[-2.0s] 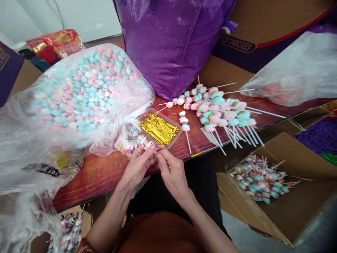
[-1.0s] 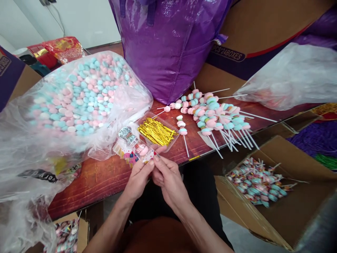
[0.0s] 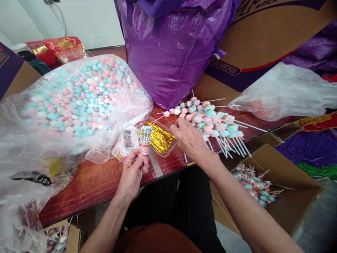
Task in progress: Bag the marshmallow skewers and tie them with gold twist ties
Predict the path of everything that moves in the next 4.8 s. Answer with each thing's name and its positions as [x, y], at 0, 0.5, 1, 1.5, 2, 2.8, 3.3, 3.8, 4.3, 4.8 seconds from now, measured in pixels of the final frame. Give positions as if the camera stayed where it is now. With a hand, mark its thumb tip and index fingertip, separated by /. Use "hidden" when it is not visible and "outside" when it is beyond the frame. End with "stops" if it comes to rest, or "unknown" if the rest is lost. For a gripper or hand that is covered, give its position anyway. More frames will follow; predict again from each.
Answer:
bagged marshmallow skewer: [145, 141] [152, 139] [156, 138] [163, 141] [165, 143] [160, 141] [140, 144] hidden hidden hidden
gold twist tie: hidden [152, 154] [154, 151] [161, 160] [158, 159] [158, 157] [153, 164] hidden hidden hidden
clear printed candy bag: hidden hidden hidden hidden hidden hidden hidden [132, 151] [148, 157] [157, 155]
left hand: [147, 154]/[143, 154] [152, 154]/[147, 154] [155, 147]/[151, 151] [162, 156]/[157, 158] [159, 154]/[159, 156] [154, 148]/[161, 149] [154, 162]/[156, 163] [128, 151]/[128, 151] [152, 156]/[149, 159] [160, 153]/[156, 153]
right hand: [178, 131]/[173, 132] [160, 156]/[158, 158] [158, 152]/[157, 156] [163, 156]/[165, 161] [160, 155]/[162, 162] [165, 157]/[161, 161] [158, 167]/[151, 172] [257, 183]/[253, 192] [155, 163]/[154, 160] [172, 155]/[170, 164]

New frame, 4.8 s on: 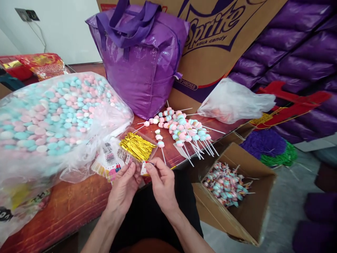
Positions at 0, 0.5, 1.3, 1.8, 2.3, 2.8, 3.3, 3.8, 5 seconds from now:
clear printed candy bag: [134, 166] [137, 160] [129, 154] [125, 153] [122, 154] [122, 155] [125, 157] stops
pastel marshmallow skewer: hidden hidden hidden [155, 157] [152, 163] [155, 161] [150, 165] [135, 165] [129, 162]
left hand: [136, 163]/[134, 164] [135, 157]/[129, 159] [121, 152]/[121, 153] [119, 152]/[119, 153] [117, 149]/[117, 154] [118, 148]/[117, 154] [122, 150]/[120, 153] [128, 153]/[127, 154] [129, 155]/[132, 158]
right hand: [147, 164]/[146, 173] [152, 156]/[157, 170] [191, 137]/[187, 139] [182, 176]/[176, 177] [180, 180]/[175, 180] [183, 178]/[177, 176] [178, 179]/[172, 177] [157, 186]/[155, 194] [150, 185]/[149, 198]

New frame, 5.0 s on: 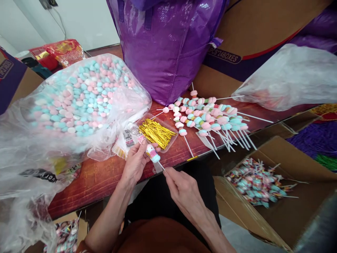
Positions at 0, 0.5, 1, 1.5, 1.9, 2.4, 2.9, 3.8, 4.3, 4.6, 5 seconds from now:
clear printed candy bag: [144, 143] [152, 137] [143, 140] [127, 136] [136, 134] [141, 132] [153, 131] [164, 139] [154, 134] [127, 163] [145, 145]
pastel marshmallow skewer: [148, 148] [152, 137] [143, 140] [127, 138] [136, 135] [141, 133] [153, 132] [164, 139] [154, 135] [128, 162] [145, 147]
gold twist tie: hidden hidden hidden hidden hidden [160, 125] [151, 146] [156, 154] [151, 150] [150, 156] [146, 159]
left hand: [148, 140]/[150, 143] [159, 148]/[164, 152] [156, 153]/[162, 153] [134, 149]/[139, 149] [138, 147]/[135, 152] [142, 145]/[137, 146] [150, 147]/[148, 150] [156, 154]/[156, 151] [152, 152]/[150, 152] [125, 145]/[145, 154] [142, 155]/[153, 164]
right hand: [169, 171]/[167, 183] [158, 162]/[158, 173] [154, 162]/[153, 171] [160, 141]/[157, 146] [168, 130]/[165, 130] [166, 133]/[163, 132] [152, 147]/[152, 152] [157, 152]/[157, 157] [156, 156]/[148, 153] [154, 154]/[150, 160] [153, 160]/[147, 165]

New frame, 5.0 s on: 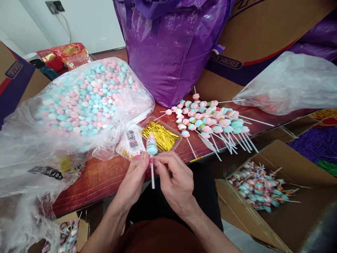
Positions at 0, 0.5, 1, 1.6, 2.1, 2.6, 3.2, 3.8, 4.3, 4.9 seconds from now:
clear printed candy bag: [152, 145] [210, 150] hidden hidden hidden hidden hidden hidden hidden hidden
pastel marshmallow skewer: [152, 147] [210, 151] hidden hidden hidden hidden hidden hidden hidden hidden
gold twist tie: [152, 158] [212, 171] hidden hidden hidden hidden hidden hidden hidden hidden
clear printed candy bag: hidden [138, 146] [143, 151] [158, 153] [159, 151] [156, 143] [147, 139] [154, 144] [149, 142] [152, 142]
pastel marshmallow skewer: hidden hidden hidden hidden hidden hidden [187, 138] [171, 153] [162, 152] [156, 146]
left hand: [149, 154]/[159, 163] [145, 154]/[145, 148] [144, 149]/[142, 152] [159, 150]/[155, 151] [155, 144]/[150, 148] [145, 135]/[144, 139] [137, 133]/[138, 139] [146, 137]/[145, 137] [156, 140]/[153, 139] [161, 144]/[160, 142]
right hand: [160, 160]/[154, 164] [211, 177]/[210, 177] [170, 170]/[169, 163] [168, 155]/[170, 164] [177, 152]/[178, 167] [199, 135]/[197, 132] [201, 154]/[197, 153] [190, 165]/[187, 167] [181, 165]/[175, 166] [171, 160]/[166, 163]

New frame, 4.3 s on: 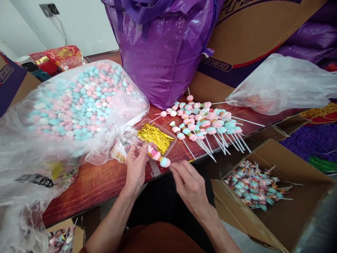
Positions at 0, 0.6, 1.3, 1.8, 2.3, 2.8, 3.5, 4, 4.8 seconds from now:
clear printed candy bag: [142, 145] [145, 145] [143, 144] [141, 145] [121, 143] [136, 141] [154, 138] [160, 142] [151, 138]
pastel marshmallow skewer: [155, 155] [149, 149] [143, 144] [141, 145] [122, 145] [136, 142] [154, 139] [160, 142] [151, 139]
gold twist tie: hidden hidden hidden hidden hidden [150, 122] [151, 155] [150, 163] [148, 154]
left hand: [148, 144]/[146, 142] [153, 147]/[153, 145] [151, 151]/[154, 151] [154, 156]/[160, 159] [127, 160]/[132, 158] [135, 154]/[133, 155] [151, 157]/[146, 155] [150, 158]/[148, 164] [150, 156]/[147, 156]
right hand: [174, 167]/[168, 169] [164, 162]/[160, 166] [159, 171]/[160, 182] [155, 168]/[154, 177] [145, 156]/[146, 168] [151, 125]/[149, 128] [155, 157]/[155, 160] [154, 161]/[153, 163] [158, 162]/[147, 156]

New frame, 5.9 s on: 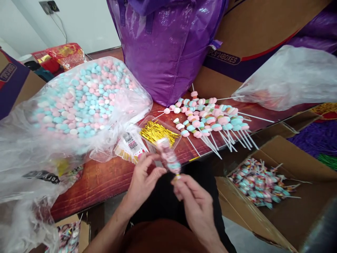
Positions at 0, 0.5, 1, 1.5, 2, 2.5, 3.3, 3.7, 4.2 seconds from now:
clear printed candy bag: [134, 145] [139, 152] [157, 154] [159, 154] [155, 139] [146, 137] [146, 142] [143, 143] [146, 143]
pastel marshmallow skewer: hidden hidden hidden hidden hidden [193, 126] [168, 153] [163, 153] [159, 154]
left hand: [162, 165]/[162, 160] [136, 148]/[134, 151] [150, 155]/[156, 163] [152, 147]/[153, 151] [148, 134]/[144, 141] [142, 131]/[139, 137] [142, 135]/[141, 137] [143, 137]/[143, 138] [148, 140]/[149, 142]
right hand: [178, 181]/[173, 184] [213, 168]/[207, 164] [161, 154]/[164, 160] [170, 154]/[171, 172] [197, 130]/[197, 135] [212, 140]/[208, 144] [197, 164]/[192, 164] [188, 164]/[184, 167] [175, 167]/[174, 176]

